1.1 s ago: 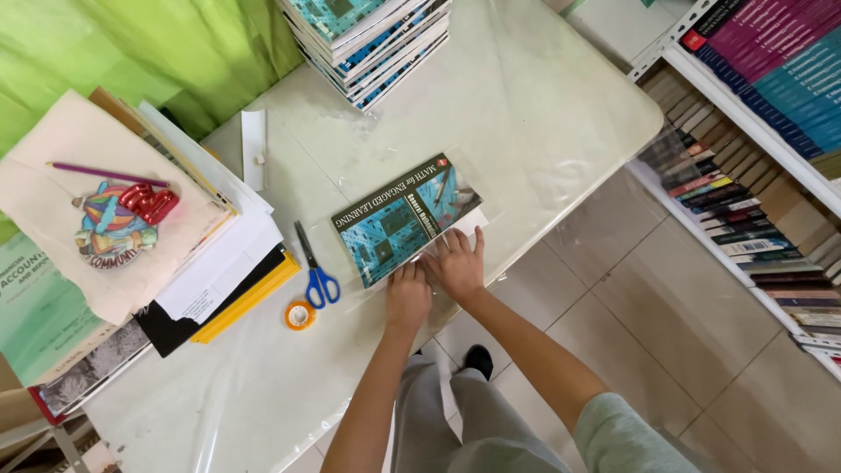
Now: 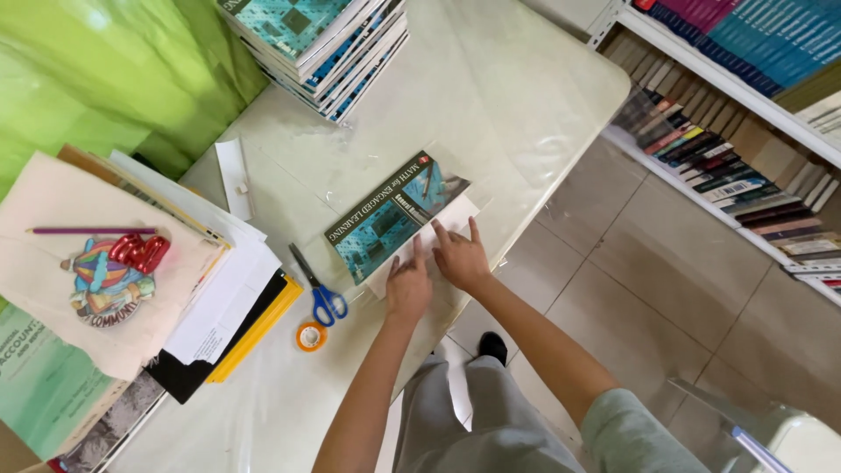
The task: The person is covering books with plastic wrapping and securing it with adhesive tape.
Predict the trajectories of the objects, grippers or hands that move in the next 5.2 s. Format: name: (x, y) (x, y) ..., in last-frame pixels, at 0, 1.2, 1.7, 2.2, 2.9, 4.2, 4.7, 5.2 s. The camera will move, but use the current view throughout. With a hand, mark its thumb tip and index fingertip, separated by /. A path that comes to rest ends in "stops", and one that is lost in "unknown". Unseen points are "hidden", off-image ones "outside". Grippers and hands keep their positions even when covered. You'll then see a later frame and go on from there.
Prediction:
small piece of clear adhesive tape: hidden (516, 236) (454, 237) (425, 243) (423, 247) (418, 246) (423, 242) (425, 240)
left hand: (423, 272)/(415, 235) (417, 278)/(407, 227) (414, 269)/(409, 225) (413, 266)/(411, 225) (427, 258)/(414, 229) (420, 252)/(418, 244) (414, 252)/(414, 251) (417, 249)/(413, 252)
right hand: (437, 252)/(436, 224) (524, 231)/(523, 238) (455, 243)/(459, 241) (427, 244)/(436, 241) (422, 254)/(435, 244) (425, 247)/(431, 241) (429, 244)/(428, 243) (430, 242)/(435, 238)

